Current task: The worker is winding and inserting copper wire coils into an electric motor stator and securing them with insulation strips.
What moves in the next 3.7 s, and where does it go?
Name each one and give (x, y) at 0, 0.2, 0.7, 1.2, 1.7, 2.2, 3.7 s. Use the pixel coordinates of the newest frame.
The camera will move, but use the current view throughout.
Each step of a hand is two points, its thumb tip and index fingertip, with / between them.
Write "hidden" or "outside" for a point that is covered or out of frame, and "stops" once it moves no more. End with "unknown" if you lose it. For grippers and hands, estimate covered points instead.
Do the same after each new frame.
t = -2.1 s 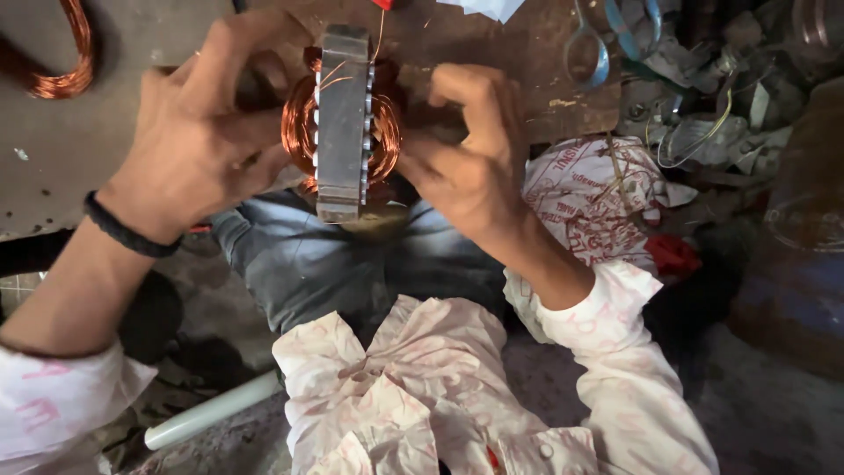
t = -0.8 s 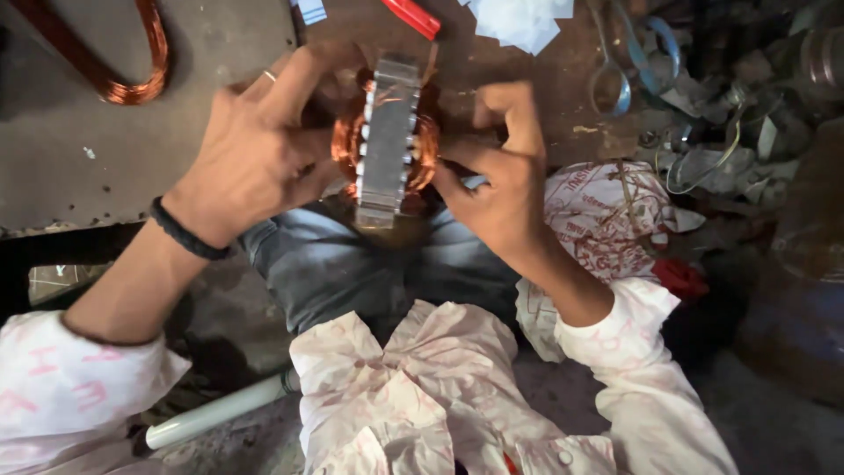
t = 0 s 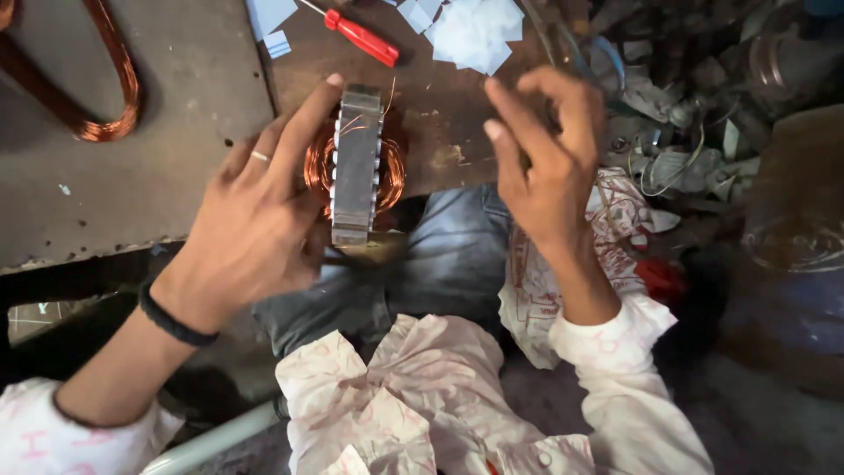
motor stator with copper windings: (355, 165) (360, 157) (374, 153) (369, 156) (377, 152) (379, 154) (366, 137)
left hand: (310, 236)/(309, 205) (334, 257)/(315, 200) (355, 243)/(330, 172) (355, 244)/(331, 171) (359, 234)/(334, 163) (355, 239)/(330, 171) (378, 181)/(336, 101)
right hand: (488, 135)/(491, 97) (468, 118)/(472, 65) (500, 175)/(487, 160) (500, 173)/(485, 154) (424, 176)/(413, 164) (412, 184)/(405, 173) (407, 168)/(405, 163)

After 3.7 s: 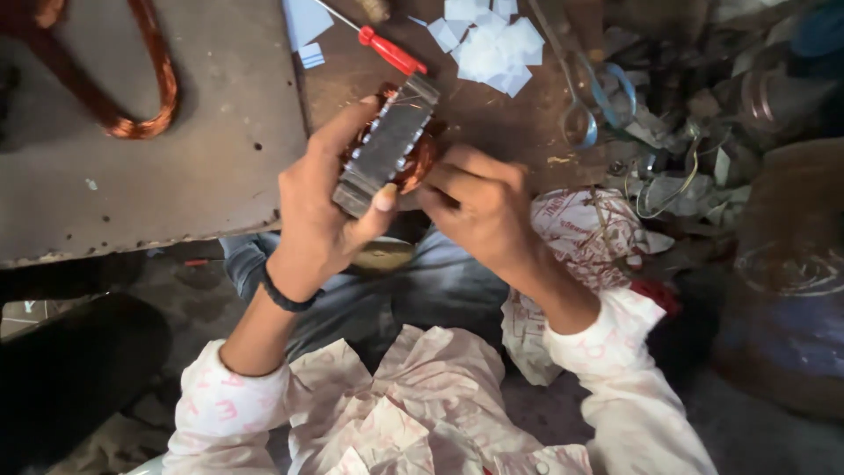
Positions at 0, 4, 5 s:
motor stator with copper windings: (388, 145) (350, 155) (411, 123)
left hand: (397, 185)/(364, 111) outside (465, 135)/(391, 5)
right hand: (422, 177)/(422, 172) outside (428, 243)/(406, 192)

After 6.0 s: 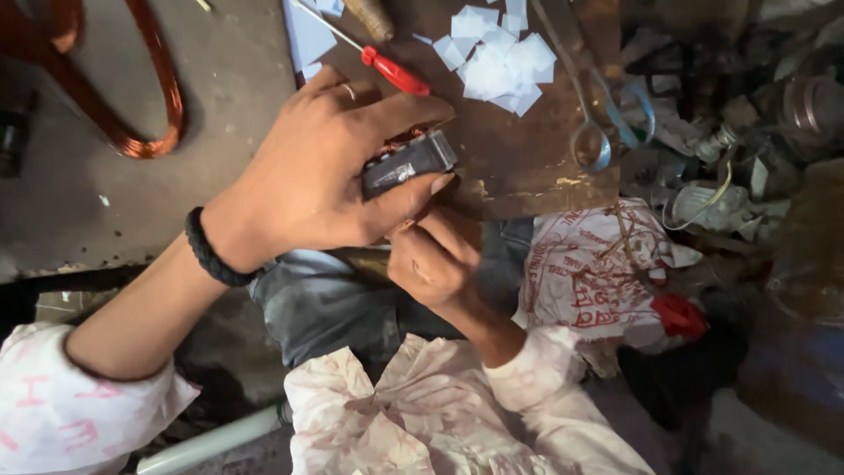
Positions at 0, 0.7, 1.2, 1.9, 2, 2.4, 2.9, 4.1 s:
motor stator with copper windings: (402, 165) (402, 166) (401, 173) (395, 179) (395, 179) (392, 203) (377, 196) (393, 204)
left hand: (427, 192)/(439, 115) (433, 183)/(431, 99) (427, 188)/(431, 104) (431, 204)/(407, 101) (325, 220)/(209, 56) (465, 318)/(313, 190) (361, 282)/(318, 159) (335, 213)/(343, 184)
right hand: (404, 216)/(397, 218) (425, 207)/(426, 210) (408, 212)/(420, 213) (495, 298)/(495, 289) (524, 278)/(523, 261) (386, 303)/(471, 209) (453, 249)/(444, 229) (446, 218)/(461, 190)

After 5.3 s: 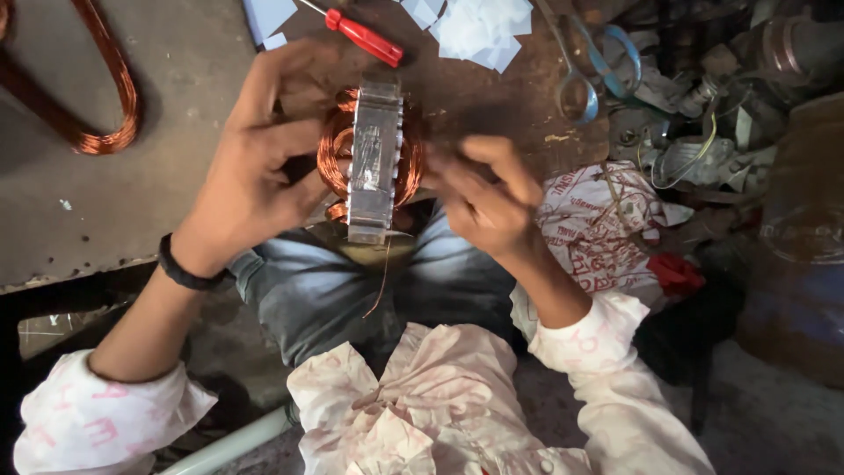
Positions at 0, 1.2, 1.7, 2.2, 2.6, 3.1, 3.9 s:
left hand: (349, 167)/(344, 141) (373, 186)/(396, 140) (355, 158)/(372, 130) (313, 178)/(319, 157) (322, 177)/(341, 140) (324, 186)/(318, 161) (336, 170)/(346, 139)
right hand: (439, 171)/(435, 167) (431, 172)/(419, 156) (429, 173)/(432, 158) (420, 168)/(416, 153) (422, 181)/(419, 169) (428, 184)/(427, 173) (421, 168)/(418, 158)

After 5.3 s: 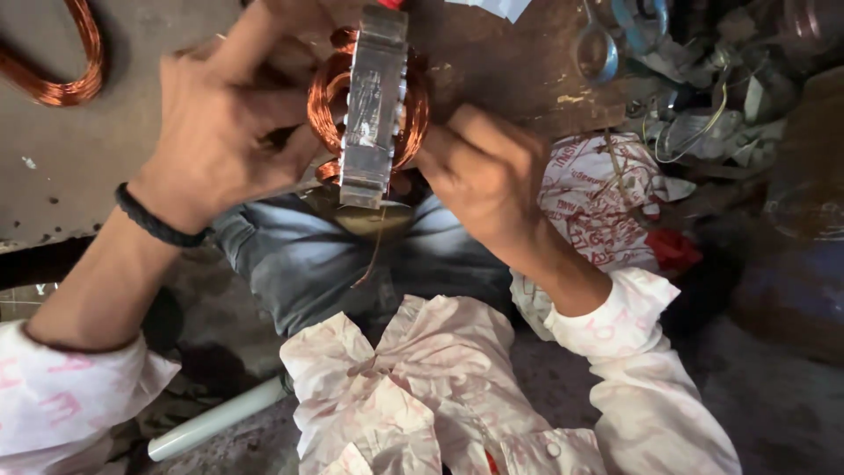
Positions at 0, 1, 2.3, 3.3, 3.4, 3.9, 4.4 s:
motor stator with copper windings: (372, 108) (380, 112) (380, 114) (393, 116) (394, 116) (395, 116) (395, 124)
left hand: (322, 118)/(324, 107) (335, 129)/(340, 109) (353, 204)/(330, 134) (359, 206)/(339, 130) (361, 204)/(339, 130) (365, 209)/(333, 137) (357, 211)/(333, 145)
right hand: (422, 138)/(421, 127) (424, 148)/(424, 127) (562, 357)/(534, 296) (427, 148)/(431, 134) (428, 148)/(429, 134) (432, 141)/(433, 130) (430, 145)/(432, 140)

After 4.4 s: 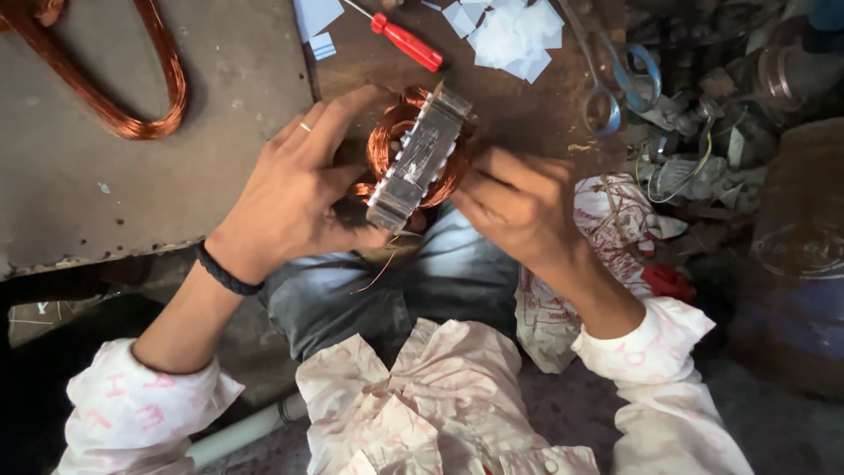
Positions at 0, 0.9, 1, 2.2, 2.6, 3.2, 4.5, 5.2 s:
motor stator with copper windings: (421, 158) (405, 129) (412, 131) (407, 113) (390, 99) (400, 113) (350, 131) (368, 133)
left hand: (380, 234)/(363, 174) (396, 166)/(383, 97) (401, 165)/(389, 99) (431, 61)/(422, 42) (401, 7)/(397, 20) (427, 77)/(419, 51) (357, 90)/(343, 45) (346, 60)/(352, 58)
right hand: (451, 178)/(453, 173) (434, 173)/(428, 163) (434, 172)/(428, 164) (410, 183)/(402, 138) (397, 171)/(390, 151) (434, 170)/(398, 161) (435, 224)/(433, 201) (400, 181)/(369, 175)

